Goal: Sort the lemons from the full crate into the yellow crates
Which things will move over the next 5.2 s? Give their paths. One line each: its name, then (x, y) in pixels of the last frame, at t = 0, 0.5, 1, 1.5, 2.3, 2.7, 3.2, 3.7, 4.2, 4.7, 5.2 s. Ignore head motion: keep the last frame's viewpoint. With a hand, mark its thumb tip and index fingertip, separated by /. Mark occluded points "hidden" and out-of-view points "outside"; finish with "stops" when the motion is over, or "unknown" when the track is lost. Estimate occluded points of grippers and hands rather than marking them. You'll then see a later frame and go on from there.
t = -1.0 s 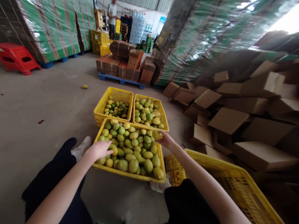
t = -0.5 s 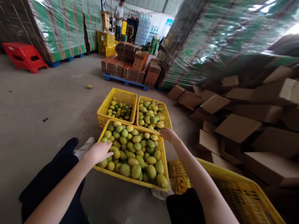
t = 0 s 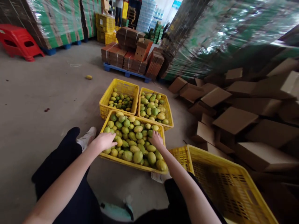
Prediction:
round green lemon: hidden (126, 124) (129, 129) (115, 119) (111, 120) (114, 119) (114, 121) (140, 129) (142, 133) (132, 131) (136, 130)
large ridged yellow lemon: hidden hidden hidden hidden hidden hidden (142, 127) (151, 136) (154, 136) (148, 137) (147, 134)
left hand: (116, 142)/(116, 138) (128, 129)/(130, 129) (127, 124)/(132, 123) (113, 113)/(120, 111) (108, 114)/(116, 113) (110, 114)/(119, 112) (110, 117)/(119, 115) (142, 134)/(141, 120) (143, 144)/(142, 126) (132, 122)/(136, 126) (136, 126)/(137, 124)
right hand: (150, 139)/(151, 133) (146, 138)/(148, 131) (145, 131)/(143, 128) (127, 134)/(129, 132) (131, 137)/(131, 131) (129, 138)/(128, 133) (141, 126)/(144, 125) (159, 128)/(154, 127) (162, 131)/(156, 128) (153, 130)/(148, 129) (151, 129)/(148, 128)

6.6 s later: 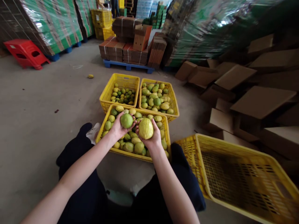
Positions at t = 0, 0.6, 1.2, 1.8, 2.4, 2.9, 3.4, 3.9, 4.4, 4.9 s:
round green lemon: (126, 121) (127, 120) (129, 125) (143, 122) (141, 124) (138, 127) (142, 129) (146, 128) (147, 128) (149, 140)
large ridged yellow lemon: (146, 129) (144, 128) (134, 123) (123, 119) (127, 122) (123, 120) (123, 117) (121, 117) (120, 117) (122, 133)
left hand: (124, 113)/(131, 113) (124, 114)/(133, 116) (128, 116)/(132, 112) (120, 104)/(129, 109) (125, 115)/(125, 109) (121, 110)/(128, 111) (119, 106)/(124, 108) (118, 106)/(127, 107) (115, 106)/(123, 103) (125, 125)/(132, 130)
right hand: (150, 118)/(143, 120) (147, 119)/(147, 118) (124, 129)/(132, 118) (136, 127)/(146, 114) (136, 129)/(143, 118) (139, 121)/(139, 122) (144, 119)/(140, 119) (147, 120)/(145, 121) (150, 119)/(147, 119) (152, 129)/(147, 136)

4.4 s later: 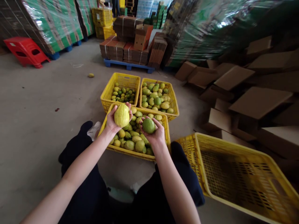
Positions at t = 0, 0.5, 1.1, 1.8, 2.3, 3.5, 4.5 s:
round green lemon: (149, 126) (152, 137) (153, 129) (150, 129) (149, 128) hidden hidden
large ridged yellow lemon: (122, 115) (125, 130) (123, 118) (128, 120) (123, 117) (92, 114) hidden
left hand: (117, 104)/(125, 102) (128, 122)/(134, 128) (122, 106)/(130, 108) (126, 109)/(132, 109) (121, 109)/(124, 104) (90, 107)/(91, 104) (151, 104)/(150, 104)
right hand: (152, 117)/(148, 117) (154, 127)/(150, 133) (156, 119)/(154, 121) (153, 119)/(150, 121) (152, 119)/(150, 119) (139, 111)/(133, 111) (200, 131)/(201, 133)

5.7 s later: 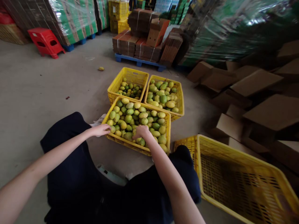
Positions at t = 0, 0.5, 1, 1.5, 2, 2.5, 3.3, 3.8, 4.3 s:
oval yellow-green lemon: (137, 135) (174, 99) (157, 105) (148, 113) (144, 113) (151, 110) (146, 116) (143, 117) hidden
large pale green lemon: hidden hidden (118, 120) (126, 104) (132, 96) (135, 103) (135, 110) (137, 114) (137, 116)
right hand: (133, 139)/(135, 133) (181, 95)/(169, 97) (155, 99)/(156, 100) (152, 109)/(149, 108) (141, 113)/(143, 109) (141, 114)/(151, 105) (149, 110)/(150, 110) (148, 110)/(146, 107) (142, 114)/(135, 114)

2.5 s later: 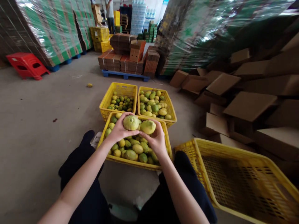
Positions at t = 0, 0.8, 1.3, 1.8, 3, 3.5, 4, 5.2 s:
oval yellow-green lemon: (148, 127) (144, 133) (141, 134) hidden (137, 132) (134, 127) (135, 126) (138, 130)
large pale green lemon: (131, 123) (131, 128) (133, 131) (135, 134) (149, 129) stops
left hand: (140, 132)/(134, 117) (133, 117)/(136, 126) (136, 122)/(136, 123) (138, 131)/(138, 122) (140, 141)/(136, 123) (135, 132)/(137, 121) (138, 133)/(138, 119) (132, 133)/(140, 130)
right hand: (138, 132)/(147, 121) (146, 128)/(146, 126) (144, 126)/(142, 123) (139, 132)/(131, 131) (156, 123)/(139, 124) (143, 130)/(150, 120) (145, 130)/(151, 120) (150, 132)/(150, 121)

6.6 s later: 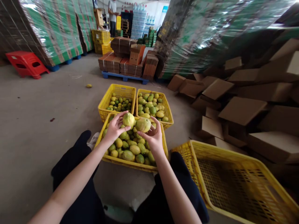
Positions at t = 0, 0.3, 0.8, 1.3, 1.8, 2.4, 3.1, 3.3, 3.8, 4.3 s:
oval yellow-green lemon: (128, 120) (130, 121) (129, 118) (127, 122) (126, 124) (128, 136) (129, 124) (129, 124) (130, 125) hidden
large pale green lemon: (143, 124) (144, 125) (142, 122) (139, 128) (150, 130) (151, 142) (146, 128) (146, 128) (149, 128) (164, 129)
left hand: (131, 127)/(128, 113) (131, 128)/(127, 115) (125, 117)/(125, 117) (129, 121)/(129, 118) (123, 119)/(131, 115) (131, 121)/(131, 131) (126, 119)/(131, 115) (125, 120)/(130, 116) (127, 120)/(133, 116) unknown
right hand: (138, 132)/(149, 118) (139, 131)/(149, 123) (146, 128)/(148, 123) (142, 128)/(142, 123) (157, 125)/(149, 122) (153, 130)/(149, 136) (152, 125)/(148, 121) (152, 125)/(148, 122) (155, 124)/(150, 121) (170, 125)/(166, 123)

